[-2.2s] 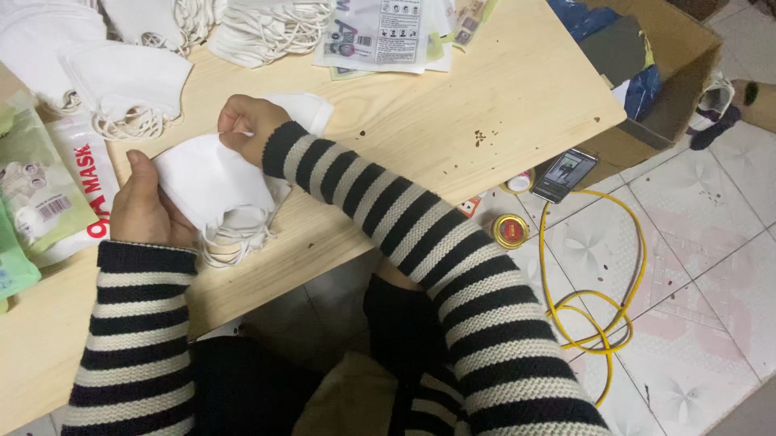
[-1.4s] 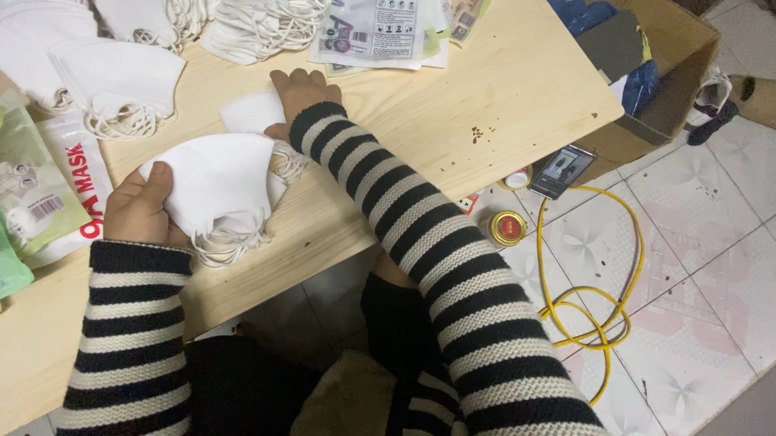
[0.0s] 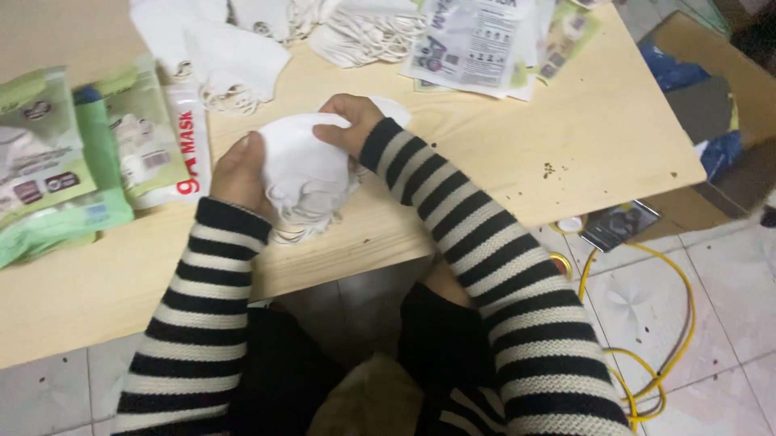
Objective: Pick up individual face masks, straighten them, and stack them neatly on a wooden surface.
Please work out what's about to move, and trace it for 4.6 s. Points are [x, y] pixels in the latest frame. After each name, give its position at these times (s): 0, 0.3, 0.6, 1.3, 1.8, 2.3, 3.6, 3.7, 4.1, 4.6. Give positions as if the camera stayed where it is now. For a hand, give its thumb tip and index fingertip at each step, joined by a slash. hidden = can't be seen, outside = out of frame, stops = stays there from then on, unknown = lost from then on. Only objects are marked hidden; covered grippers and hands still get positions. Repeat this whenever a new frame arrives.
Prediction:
stack of white face masks: [306, 184] [296, 172] [291, 171] [304, 187] [303, 176] [305, 177] [300, 175] [301, 175] [303, 182] [310, 181]
white face mask: [388, 111] [388, 111] [349, 117] [331, 117] [313, 158] hidden hidden hidden hidden hidden
white face mask: hidden hidden hidden hidden [338, 115] [349, 113] [303, 154] hidden hidden hidden
white face mask: hidden hidden hidden hidden hidden hidden [344, 114] [344, 114] [349, 119] [364, 77]
left hand: [264, 129]/[273, 125] [256, 136]/[265, 130] [250, 136]/[260, 131] [264, 139]/[275, 144] [275, 146]/[281, 142] [278, 150]/[285, 143] [273, 147]/[275, 141] [273, 148]/[278, 141] [278, 154]/[277, 143] [285, 164]/[294, 154]
right hand: [314, 130]/[318, 123] [336, 109]/[340, 105] [361, 135]/[378, 86] [345, 100]/[353, 90] [341, 105]/[346, 105] [358, 133]/[374, 84] [349, 109]/[356, 101] [348, 129]/[365, 92] [358, 129]/[369, 84] [387, 44]/[386, 38]

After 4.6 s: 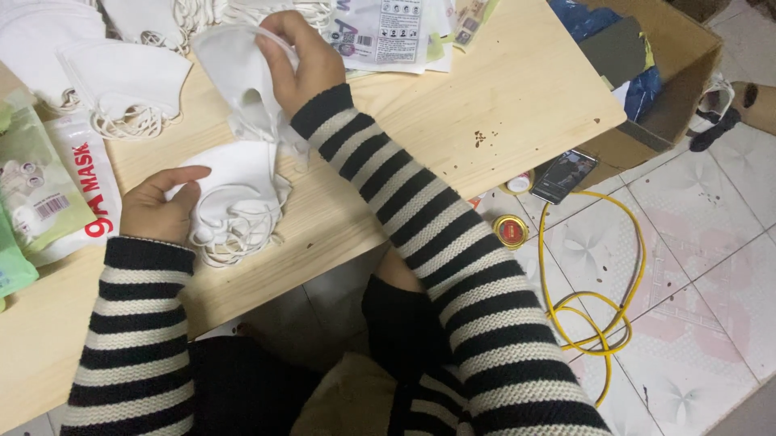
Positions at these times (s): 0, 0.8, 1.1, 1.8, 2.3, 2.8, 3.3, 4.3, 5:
stack of white face masks: [230, 197] [230, 203] [235, 203] [219, 194] [230, 189] [212, 186] [211, 192] [208, 184] [207, 180]
white face mask: [242, 79] [226, 185] hidden hidden hidden hidden hidden hidden hidden
white face mask: hidden [293, 112] [264, 120] [262, 53] [212, 160] hidden hidden hidden hidden
white face mask: hidden hidden hidden [273, 121] [273, 121] [273, 121] [258, 111] [197, 154] [192, 149]
left hand: [196, 184]/[204, 172] [192, 173]/[198, 161] [200, 181]/[202, 193] [157, 167]/[173, 174] [159, 155]/[176, 144] [152, 159]/[163, 146] [158, 165]/[167, 155] [131, 157]/[158, 140] [136, 160]/[164, 157]
right hand: [265, 38]/[264, 32] [209, 142]/[220, 145] [277, 137]/[286, 86] [286, 33]/[292, 24] [225, 144]/[227, 131] [281, 123]/[294, 78] [282, 102]/[285, 90] [209, 149]/[212, 114] [214, 117]/[219, 112]

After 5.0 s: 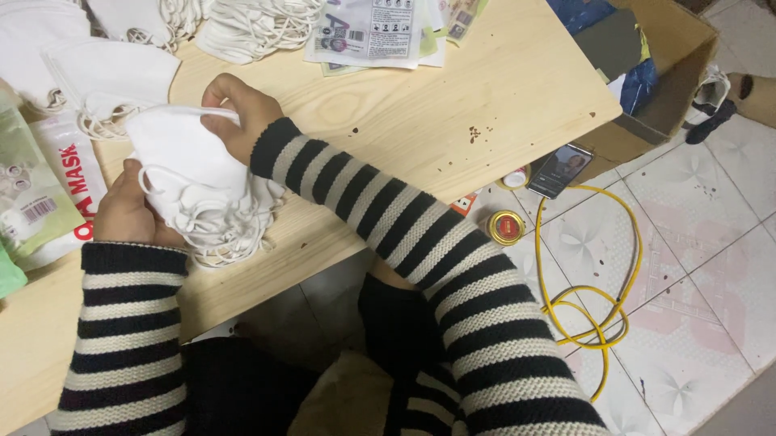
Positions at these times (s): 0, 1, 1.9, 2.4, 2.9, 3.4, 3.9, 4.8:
stack of white face masks: [200, 179] [187, 180] [195, 179] [190, 186] [184, 190] [211, 184] [214, 186] [204, 187]
small pile of white face masks: hidden [255, 202] [254, 115] stops
white face mask: hidden hidden hidden [249, 104] [205, 145] [207, 169] hidden hidden
white face mask: hidden hidden hidden hidden hidden [254, 101] [261, 98] [199, 163]
left hand: [128, 160]/[156, 157] [139, 165]/[136, 153] [148, 171]/[144, 146] [142, 165]/[141, 153] [88, 138]/[136, 143] [158, 157]/[170, 152] [159, 157]/[171, 159] [120, 152]/[159, 176]
right hand: [206, 116]/[210, 110] [218, 105]/[218, 106] [274, 108]/[264, 77] [281, 82]/[277, 85] [214, 109]/[221, 110] [262, 105]/[271, 57] [271, 119]/[286, 45] [206, 134]/[214, 128]

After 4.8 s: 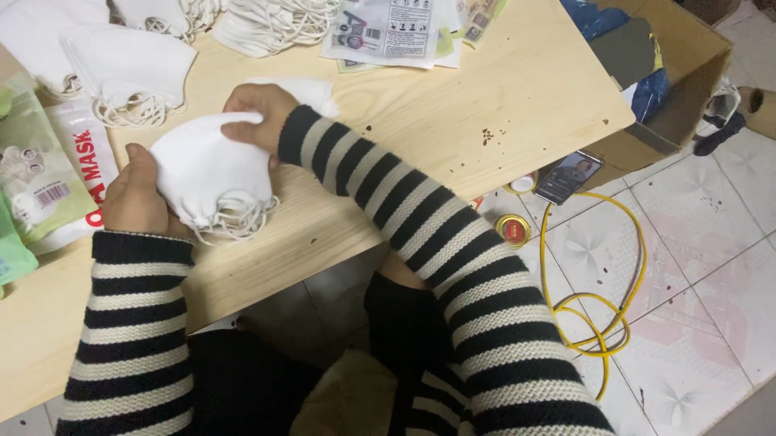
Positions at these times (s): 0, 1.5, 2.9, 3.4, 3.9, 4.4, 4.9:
stack of white face masks: [216, 182] [226, 178] [212, 177] [222, 180] [226, 182] [235, 188] [230, 189]
white face mask: hidden [273, 100] [208, 155] hidden hidden hidden hidden
white face mask: hidden hidden [277, 100] [277, 100] [277, 100] [269, 102] [259, 84]
left hand: [135, 144]/[172, 169] [174, 149]/[187, 151] [161, 141]/[177, 156] [188, 161]/[182, 145] [190, 166]/[145, 123] [195, 169]/[204, 155] [189, 169]/[196, 156]
right hand: [221, 128]/[229, 123] [294, 108]/[293, 58] [220, 126]/[222, 126] [280, 122]/[295, 63] [280, 120]/[294, 74] [282, 116]/[298, 94] [291, 68]/[290, 78]

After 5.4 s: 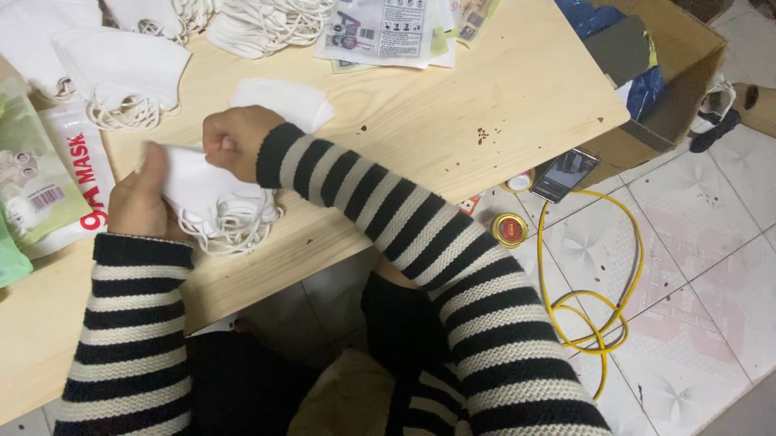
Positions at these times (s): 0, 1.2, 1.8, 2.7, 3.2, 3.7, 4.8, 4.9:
stack of white face masks: [222, 200] [222, 189] [209, 185] [224, 183] [228, 198] [227, 182] [226, 211] [225, 195]
white face mask: [285, 102] [255, 107] [231, 76] [209, 161] [208, 143] hidden hidden hidden
white face mask: hidden hidden hidden hidden hidden [266, 106] [216, 142] [216, 165]
left hand: [158, 141]/[178, 159] [174, 165]/[168, 156] [147, 154]/[163, 148] [180, 142]/[193, 140] [141, 140]/[176, 132] [181, 159]/[190, 150] [122, 137]/[174, 130] [152, 135]/[187, 154]
right hand: [211, 158]/[212, 156] [280, 91]/[280, 90] [262, 27]/[267, 18] [219, 115]/[208, 104] [227, 88]/[221, 79] [270, 100]/[276, 75] [231, 112]/[234, 107] [224, 135]/[226, 129]

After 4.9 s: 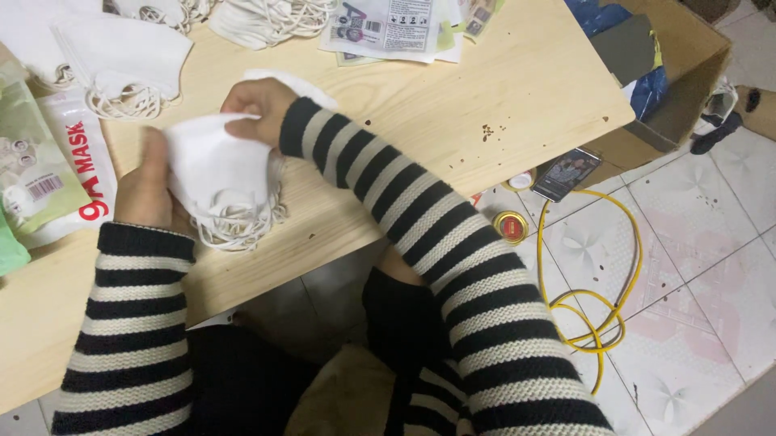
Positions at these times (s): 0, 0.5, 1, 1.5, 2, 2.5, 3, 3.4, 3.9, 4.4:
stack of white face masks: [227, 188] [235, 184] [233, 176] [227, 185] [225, 175] [223, 176] [225, 177] [229, 193] [216, 172] [215, 169]
white face mask: [297, 87] [297, 87] [262, 96] [214, 90] [218, 150] hidden hidden hidden hidden hidden
white face mask: hidden hidden hidden hidden [284, 95] [284, 95] [259, 74] [206, 95] [214, 144] [214, 140]
left hand: [154, 125]/[188, 145] [192, 163]/[198, 163] [189, 152]/[193, 159] [170, 147]/[183, 144] [176, 145]/[186, 135] [174, 147]/[190, 139] [179, 149]/[191, 143] [188, 149]/[191, 137] [149, 138]/[182, 129] [148, 137]/[179, 131]
right hand: [226, 127]/[228, 120] [279, 112]/[296, 70] [289, 98]/[287, 75] [241, 63]/[253, 38] [213, 130]/[221, 125] [285, 110]/[298, 73] [284, 61]/[279, 42] [233, 71]/[231, 47] [219, 123]/[217, 104] [215, 103]/[215, 104]

